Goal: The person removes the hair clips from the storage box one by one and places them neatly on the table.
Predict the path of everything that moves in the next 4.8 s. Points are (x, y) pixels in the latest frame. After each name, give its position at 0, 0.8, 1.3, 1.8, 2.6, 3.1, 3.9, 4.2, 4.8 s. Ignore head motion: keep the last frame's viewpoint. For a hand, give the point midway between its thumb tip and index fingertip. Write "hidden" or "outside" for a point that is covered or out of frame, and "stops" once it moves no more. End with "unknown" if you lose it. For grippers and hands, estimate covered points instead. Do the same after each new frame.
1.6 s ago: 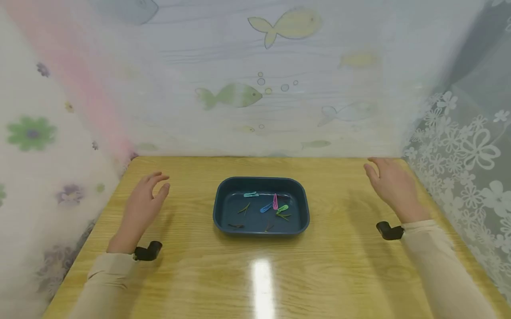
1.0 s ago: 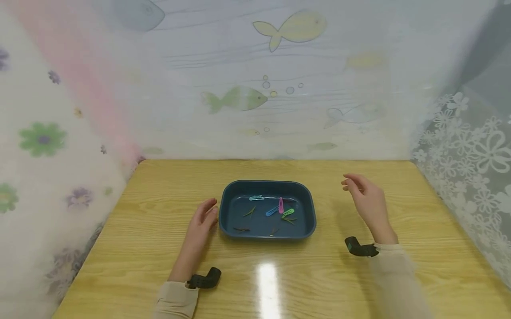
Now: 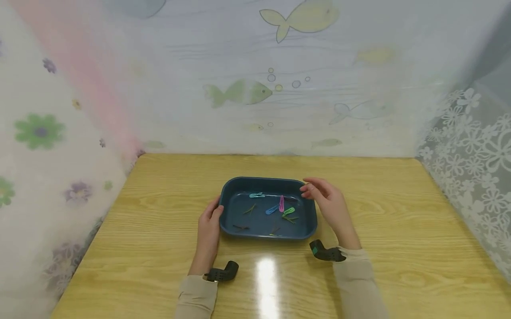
brown hair clip: (276, 230) (276, 230) hidden hidden (274, 227) (275, 222) (280, 202) (289, 196) (304, 191)
right hand: (303, 184) (275, 205) (267, 222) (270, 228) (274, 226) (273, 222) (278, 207) (287, 201) (302, 195)

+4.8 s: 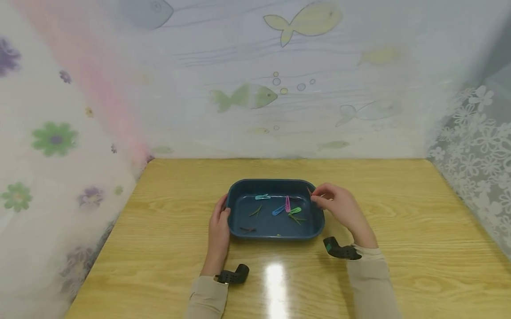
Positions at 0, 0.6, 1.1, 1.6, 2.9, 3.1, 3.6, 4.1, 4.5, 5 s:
brown hair clip: (311, 192) (327, 190) (336, 196) (339, 200) stops
right hand: (309, 197) (326, 193) (337, 198) (339, 201) (345, 192) (342, 190) (334, 186) (320, 185) (307, 189) (296, 195)

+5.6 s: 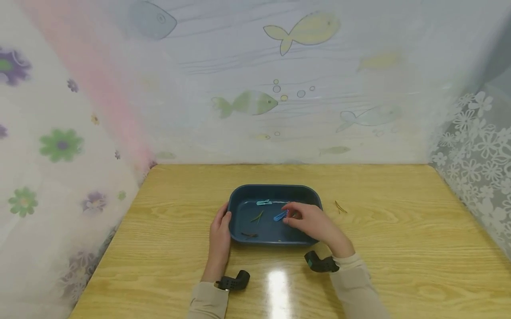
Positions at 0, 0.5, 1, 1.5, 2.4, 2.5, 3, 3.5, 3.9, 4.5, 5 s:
yellow hair clip: (279, 242) (279, 241) (279, 240) (279, 239) (281, 227) (282, 225) (284, 219) (292, 213) (300, 210) (309, 203) (318, 199)
right hand: (280, 216) (275, 229) (276, 238) (278, 239) (277, 226) (278, 224) (279, 217) (287, 210) (295, 209) (304, 200) (313, 195)

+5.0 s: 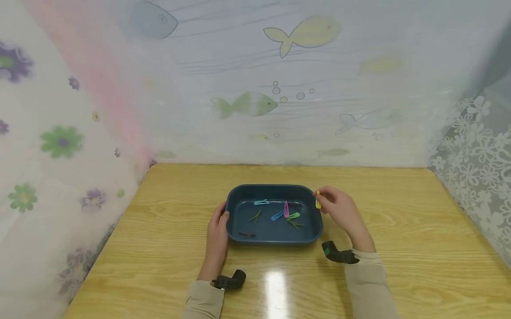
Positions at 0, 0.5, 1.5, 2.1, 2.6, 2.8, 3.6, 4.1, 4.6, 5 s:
yellow hair clip: (318, 199) (330, 200) (338, 198) (336, 201) (339, 203) (339, 203) (339, 204) stops
right hand: (313, 195) (326, 195) (337, 197) (336, 201) (340, 202) (341, 202) (341, 203) (340, 204) (343, 199) (340, 196)

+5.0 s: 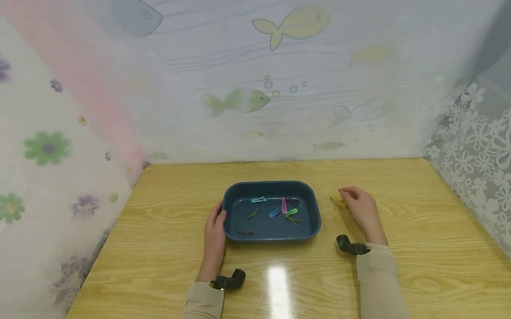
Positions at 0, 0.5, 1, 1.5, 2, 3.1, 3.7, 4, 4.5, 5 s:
right hand: (337, 190) (333, 184) (319, 179) (303, 183) (278, 194) (244, 217) (239, 225) (240, 232) (236, 236) (236, 235)

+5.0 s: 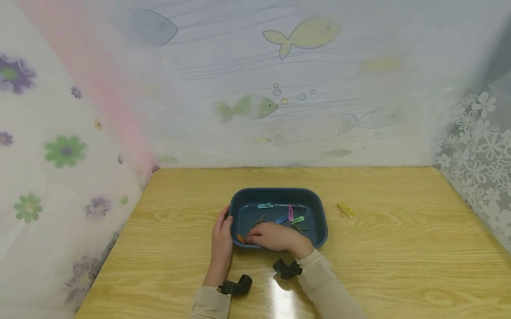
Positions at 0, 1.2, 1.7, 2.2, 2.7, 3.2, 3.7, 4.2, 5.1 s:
orange hair clip: (242, 238) (246, 240) (249, 240) (255, 233) (274, 218) (291, 207) (312, 196) (326, 185) (336, 191)
right hand: (243, 239) (248, 242) (251, 240) (259, 230) (276, 215) (294, 205) (315, 194) (330, 185) (339, 191)

